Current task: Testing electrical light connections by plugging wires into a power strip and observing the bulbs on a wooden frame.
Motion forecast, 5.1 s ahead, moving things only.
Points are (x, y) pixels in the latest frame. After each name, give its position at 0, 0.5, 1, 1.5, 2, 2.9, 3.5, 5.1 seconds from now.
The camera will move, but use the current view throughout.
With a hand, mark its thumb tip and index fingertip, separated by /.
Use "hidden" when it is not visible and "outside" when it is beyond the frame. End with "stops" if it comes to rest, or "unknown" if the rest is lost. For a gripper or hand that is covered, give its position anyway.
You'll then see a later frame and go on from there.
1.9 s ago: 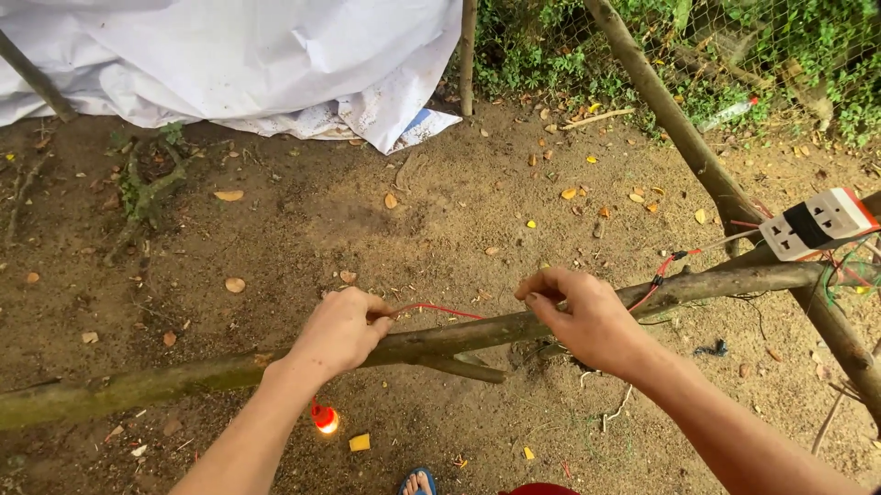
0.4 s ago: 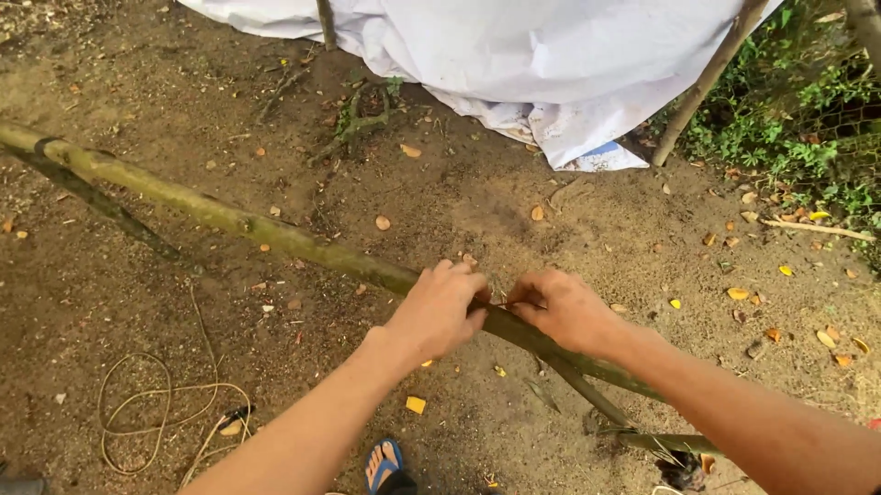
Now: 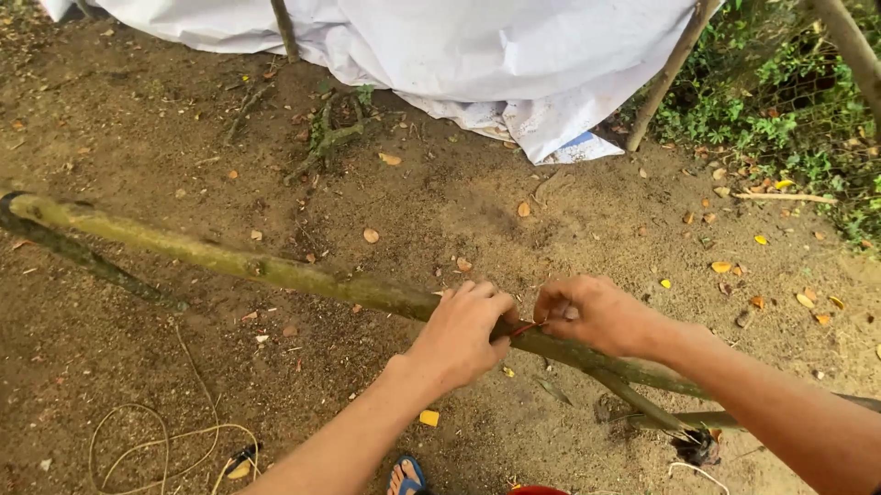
small light bulb on red wire: (522, 329) (521, 334) (503, 340) (440, 352) (440, 371) (445, 370) (450, 370) (455, 374)
left hand: (503, 345)/(507, 331) (502, 351)/(514, 321) (486, 319)/(492, 306) (392, 291)/(400, 280) (475, 328)/(477, 310) (438, 276)/(448, 269) (466, 311)/(471, 303) (395, 341)/(401, 327)
right hand: (550, 328)/(539, 322) (549, 336)/(536, 329) (536, 341)/(531, 330) (536, 328)/(533, 326) (530, 326)/(527, 318) (525, 338)/(522, 328) (525, 341)/(522, 327) (560, 383)/(558, 348)

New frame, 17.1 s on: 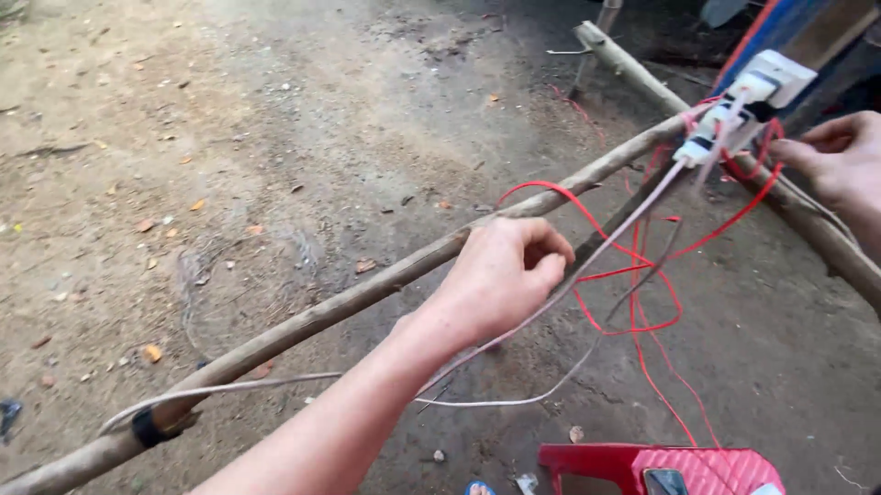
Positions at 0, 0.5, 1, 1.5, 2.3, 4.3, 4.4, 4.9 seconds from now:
black-taped white plug with pinkish cord: (694, 150) (694, 150) (694, 150) (698, 156) (697, 155) (716, 221) (698, 223) (328, 296)
left hand: (553, 265)/(570, 269) (645, 168)/(654, 175) (669, 170)/(666, 169) (692, 181)/(669, 175) (705, 166)/(668, 168) (714, 249)/(688, 249) (706, 251)/(687, 259) (353, 324)/(375, 331)
right hand: (763, 147)/(800, 150) (757, 147)/(812, 145) (748, 146)/(805, 143) (743, 146)/(803, 144) (740, 145)/(809, 133) outside (855, 177)/(843, 174) (485, 293)/(455, 298)

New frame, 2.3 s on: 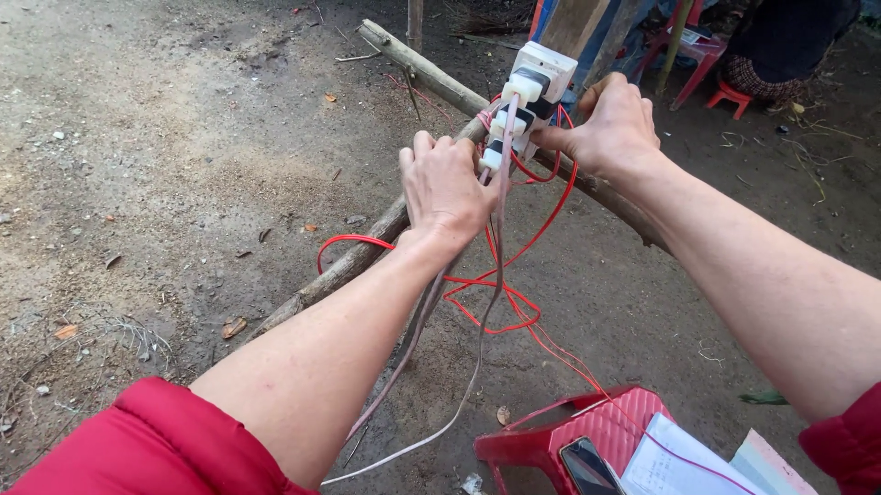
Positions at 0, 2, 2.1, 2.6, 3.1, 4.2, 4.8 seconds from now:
black-taped white plug with pinkish cord: (493, 155) (487, 291) (465, 304) outside hidden hidden hidden
left hand: (505, 164)/(474, 172) (498, 318)/(479, 314) (489, 328)/(478, 333) outside unknown
right hand: (530, 134)/(585, 110) (656, 112)/(655, 110) (630, 149)/(621, 145) (234, 474)/(214, 474) unknown

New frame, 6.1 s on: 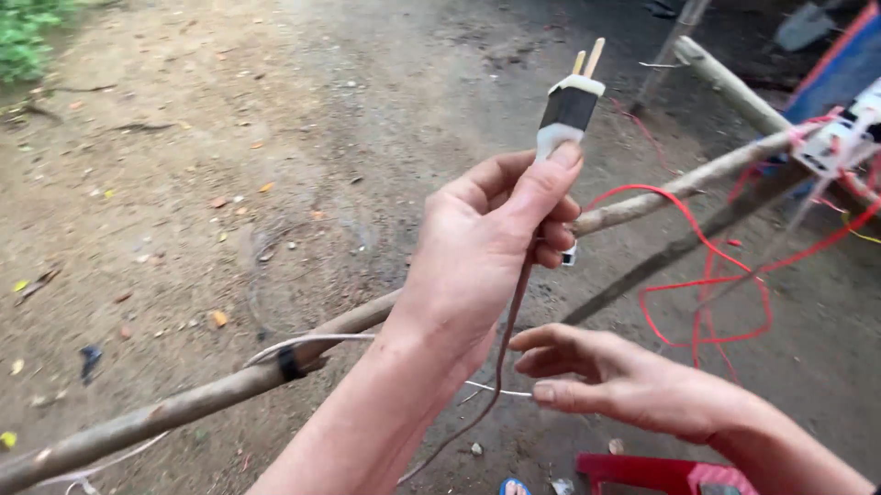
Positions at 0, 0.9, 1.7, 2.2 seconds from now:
black-taped white plug with pinkish cord: (569, 114) (831, 157) (479, 420) outside
left hand: (570, 157)/(568, 178) (842, 181)/(793, 179) (481, 456)/(473, 449) outside
right hand: (545, 394)/(510, 356) (782, 235)/(733, 233) unknown

